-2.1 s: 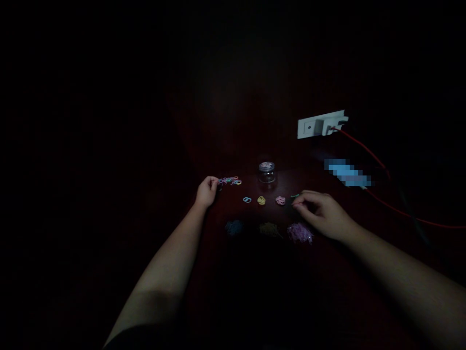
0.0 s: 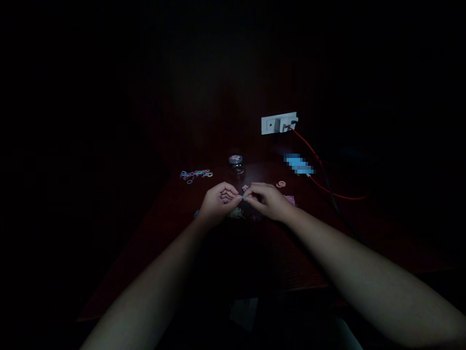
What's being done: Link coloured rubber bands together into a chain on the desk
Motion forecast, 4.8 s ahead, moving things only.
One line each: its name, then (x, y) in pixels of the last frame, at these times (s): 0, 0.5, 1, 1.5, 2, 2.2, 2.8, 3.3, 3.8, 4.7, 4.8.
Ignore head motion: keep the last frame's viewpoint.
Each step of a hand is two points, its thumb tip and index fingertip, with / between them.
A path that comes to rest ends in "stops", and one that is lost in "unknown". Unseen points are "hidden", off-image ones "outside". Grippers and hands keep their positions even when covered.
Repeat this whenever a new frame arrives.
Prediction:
right hand: (245, 200)/(244, 200) (244, 197)/(250, 205) (244, 199)/(251, 206) (244, 201)/(243, 205) (243, 202)/(243, 204) (244, 202)/(243, 205) (245, 200)/(244, 201) (245, 202)/(242, 201) (245, 204)/(244, 205) stops

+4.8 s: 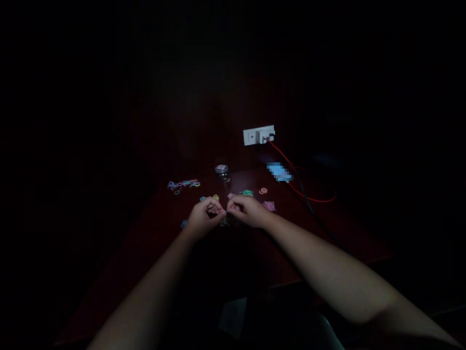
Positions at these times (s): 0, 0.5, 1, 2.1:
small blue rubber band: (226, 212) (227, 212) (184, 212) hidden
left hand: (226, 214)/(222, 210) (226, 214)/(221, 210) (183, 216)/(179, 214) (180, 216)/(183, 216)
right hand: (229, 211)/(230, 212) (230, 211)/(230, 213) (237, 200)/(236, 202) (234, 206)/(235, 209)

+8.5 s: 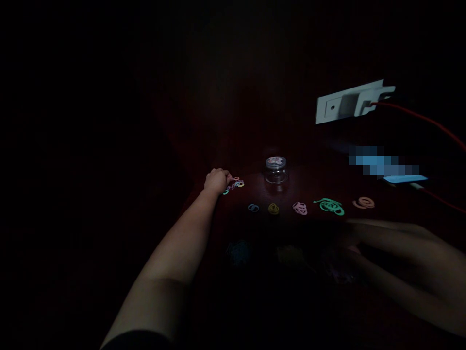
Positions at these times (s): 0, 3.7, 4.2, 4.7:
left hand: (231, 178)/(230, 179) (226, 175)/(232, 176) (217, 194)/(216, 187) (218, 189)/(215, 185)

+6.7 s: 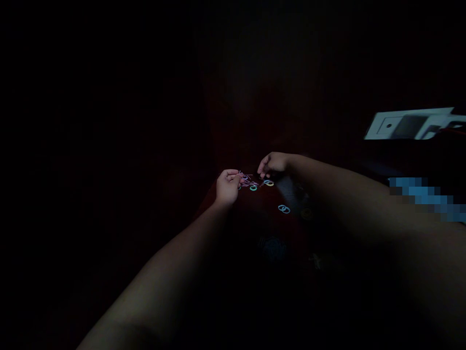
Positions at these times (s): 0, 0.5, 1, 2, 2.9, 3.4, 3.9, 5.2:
small bunch of purple rubber bands: (240, 179) (239, 179) (239, 179) (241, 180) (260, 178) (276, 199) (286, 200) (342, 243)
left hand: (242, 174)/(239, 173) (243, 174)/(239, 173) (242, 174)/(239, 173) (243, 175)/(240, 173) (262, 180)/(256, 178) (276, 195)/(275, 191) (295, 210)/(288, 195) (342, 250)/(338, 237)
right hand: (263, 175)/(258, 174) (258, 171)/(258, 173) (259, 169)/(258, 173) (271, 181)/(268, 181) (274, 181)/(274, 180) (281, 198)/(283, 199) (285, 199)/(293, 198) (356, 255)/(351, 261)

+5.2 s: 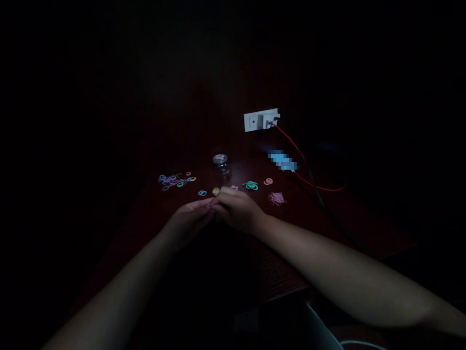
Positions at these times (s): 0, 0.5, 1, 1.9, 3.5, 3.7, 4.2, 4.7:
small bunch of purple rubber bands: (213, 202) (230, 200) (245, 197) hidden hidden hidden hidden hidden
left hand: (212, 206)/(218, 199) (219, 212)/(219, 199) (216, 205)/(215, 194) (204, 206)/(204, 198) (157, 185)/(159, 183) (162, 179)/(160, 177) (159, 179)/(160, 181) (155, 184)/(159, 187)
right hand: (214, 206)/(214, 210) (221, 213)/(221, 219) (245, 195)/(248, 199) (254, 203)/(247, 205) (249, 198)/(247, 199) (251, 201)/(247, 200) (248, 196)/(249, 200) unknown

